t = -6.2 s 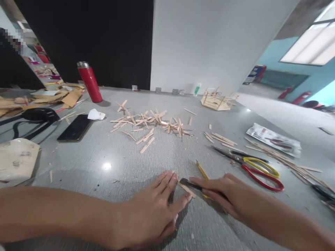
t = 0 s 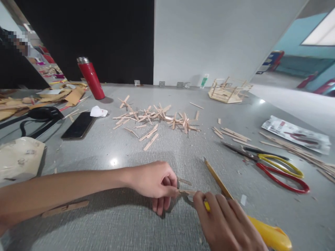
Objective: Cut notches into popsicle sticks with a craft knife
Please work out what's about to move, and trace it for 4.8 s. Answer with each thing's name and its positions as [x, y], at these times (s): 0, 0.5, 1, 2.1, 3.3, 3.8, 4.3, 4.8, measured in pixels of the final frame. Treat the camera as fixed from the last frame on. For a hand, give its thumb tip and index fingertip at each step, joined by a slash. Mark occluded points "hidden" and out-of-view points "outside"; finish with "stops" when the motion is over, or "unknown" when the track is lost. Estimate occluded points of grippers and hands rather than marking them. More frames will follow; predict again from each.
yellow craft knife: hidden [249, 214] hidden [257, 222] [261, 228] [258, 223] [265, 229] [266, 232]
notched popsicle stick: [187, 192] [202, 189] [215, 206] [187, 188] stops
left hand: [189, 201]/[172, 201] [195, 195]/[192, 201] [201, 207]/[197, 210] [179, 185]/[171, 194] stops

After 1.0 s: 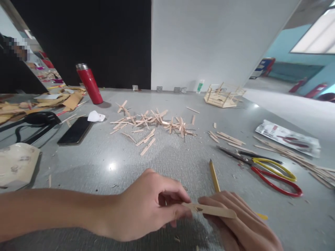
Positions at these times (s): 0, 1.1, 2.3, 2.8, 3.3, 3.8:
yellow craft knife: hidden [249, 226] [254, 232] [252, 226] [258, 232] [259, 236]
notched popsicle stick: [208, 210] [183, 192] stops
left hand: [195, 212]/[191, 215] [175, 190]/[166, 199] stops

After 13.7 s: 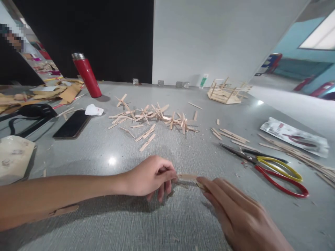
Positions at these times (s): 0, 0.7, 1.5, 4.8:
notched popsicle stick: [187, 178] [181, 188] [181, 188] [180, 207]
left hand: [182, 174]/[175, 184] [181, 183]/[168, 193] [180, 184]/[168, 194] [175, 199]/[164, 199]
right hand: [207, 196]/[196, 184] [212, 205]/[186, 187] [211, 201]/[184, 188] unknown

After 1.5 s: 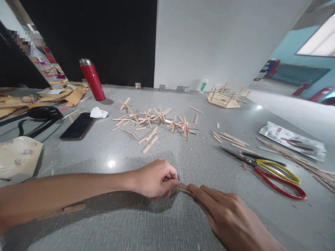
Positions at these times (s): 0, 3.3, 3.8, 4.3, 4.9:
yellow craft knife: hidden hidden hidden [259, 236] [261, 222]
notched popsicle stick: [184, 188] [183, 206] [181, 204] [179, 200] [184, 188]
left hand: [182, 185]/[171, 194] [178, 198]/[167, 199] [178, 199]/[167, 199] [175, 197]/[167, 200] [182, 191]/[173, 197]

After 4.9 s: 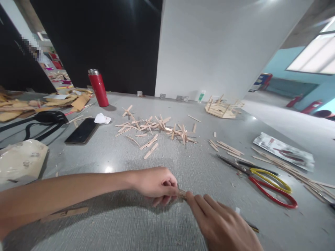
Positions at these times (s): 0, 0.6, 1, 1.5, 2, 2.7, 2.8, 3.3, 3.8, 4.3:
yellow craft knife: [252, 226] [245, 218] [248, 217] [249, 219] [240, 204] [246, 211] [246, 210] [247, 208] [244, 203] [237, 199]
right hand: [210, 214]/[187, 197] [206, 211]/[186, 198] [206, 208]/[185, 196] [207, 210]/[187, 199] [197, 201]/[188, 202] [208, 206]/[188, 197] [208, 206]/[190, 202] [205, 204]/[189, 194] [202, 201]/[189, 195] [194, 201]/[185, 197]

